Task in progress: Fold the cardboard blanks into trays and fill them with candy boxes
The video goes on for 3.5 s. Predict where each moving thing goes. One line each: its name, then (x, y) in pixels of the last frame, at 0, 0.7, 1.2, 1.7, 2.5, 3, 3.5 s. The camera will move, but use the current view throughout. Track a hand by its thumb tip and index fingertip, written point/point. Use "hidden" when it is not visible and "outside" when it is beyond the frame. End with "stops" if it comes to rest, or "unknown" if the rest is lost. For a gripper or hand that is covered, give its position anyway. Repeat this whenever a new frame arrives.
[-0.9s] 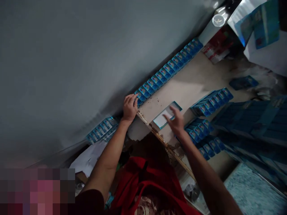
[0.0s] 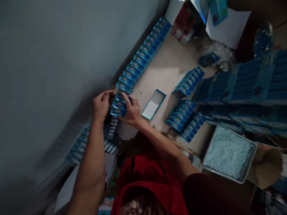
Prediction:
bunch of blue candy boxes: (119, 105) (156, 96) (160, 94) stops
bunch of blue candy boxes: (126, 82) (126, 82) (126, 82) (124, 83) (153, 114) (152, 108) (152, 109)
left hand: (107, 92)/(112, 93) (147, 106)/(147, 100) (126, 74)/(123, 70) (125, 76)/(124, 73) (155, 116)/(149, 106) (155, 104)/(150, 101) (146, 110)/(140, 110)
right hand: (119, 113)/(124, 94) (155, 103)/(163, 87) (132, 95)/(141, 81) (124, 91)/(131, 75) (148, 122)/(152, 112) (153, 114)/(156, 102) (167, 97)/(166, 91)

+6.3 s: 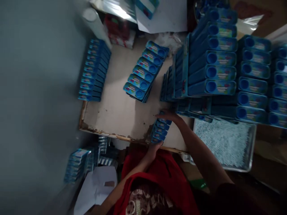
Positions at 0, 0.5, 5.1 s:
filled tray of candy boxes: (161, 128) (143, 128) hidden
left hand: (163, 143)/(161, 141) (134, 144)/(131, 141) unknown
right hand: (156, 117)/(159, 112) (145, 121)/(155, 95) (246, 80)/(260, 68)

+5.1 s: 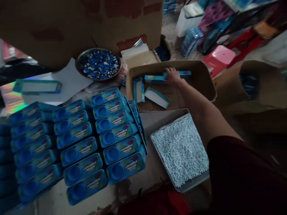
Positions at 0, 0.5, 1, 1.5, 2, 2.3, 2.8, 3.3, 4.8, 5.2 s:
blue cardboard tray: (156, 78) (131, 117) (101, 167) outside outside outside outside outside (48, 213) (48, 213)
blue cardboard tray: (182, 74) (144, 106) (99, 145) (45, 191) (33, 196) stops
bunch of blue candy boxes: hidden hidden (26, 192) (26, 192) (25, 191) (32, 187) (28, 198) (44, 214) (34, 209) (34, 209)
bunch of blue candy boxes: hidden hidden (21, 174) (21, 174) (21, 174) (21, 174) (21, 174) (21, 174) (15, 182) outside

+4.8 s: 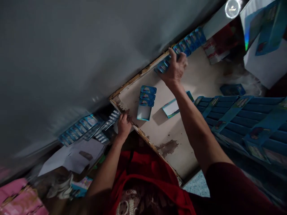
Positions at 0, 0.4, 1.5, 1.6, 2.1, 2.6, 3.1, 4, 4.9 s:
bunch of blue candy boxes: (165, 64) (146, 124) (146, 113) stops
bunch of blue candy boxes: (185, 47) (185, 47) (185, 47) (185, 47) (183, 47) (177, 52) (189, 96) (187, 101) (189, 101)
single blue candy box: (232, 90) (232, 90) (232, 90) (232, 90) (232, 90) (232, 90) (232, 90) (232, 90) (226, 89)
left hand: (130, 116)/(129, 110) (133, 129)/(135, 121) (131, 97)/(133, 92) unknown
right hand: (161, 67)/(173, 52) (145, 134)/(143, 125) (157, 93)/(164, 77) (177, 61)/(192, 48) (173, 53)/(185, 43) (172, 51)/(184, 37) (179, 102)/(201, 89) (180, 108)/(190, 93) (236, 62)/(239, 65)

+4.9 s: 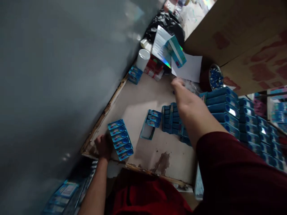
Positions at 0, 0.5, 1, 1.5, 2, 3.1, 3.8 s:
blue cardboard tray: (150, 127) (150, 127) (150, 127) (150, 127) (150, 127) (151, 122) (154, 116)
bunch of blue candy boxes: (135, 75) (135, 75) (135, 75) (131, 78) (131, 81) (151, 132) (151, 125)
single blue candy box: (176, 94) (173, 94) (153, 89) (130, 82) (131, 86) hidden hidden
right hand: (169, 78)/(172, 78) (165, 88)/(169, 87) unknown

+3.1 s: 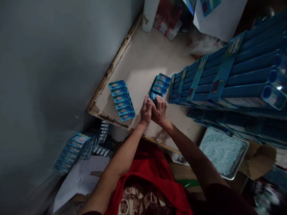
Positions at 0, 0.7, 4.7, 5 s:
blue cardboard tray: (158, 91) (161, 87) (160, 110) (160, 110)
bunch of blue candy boxes: (155, 98) (158, 90) (154, 104) (154, 104)
left hand: (150, 103)/(150, 96) (153, 93)/(154, 89) unknown
right hand: (150, 107)/(150, 99) (151, 100)/(154, 88) (158, 132)/(158, 122) (161, 129)/(164, 119)

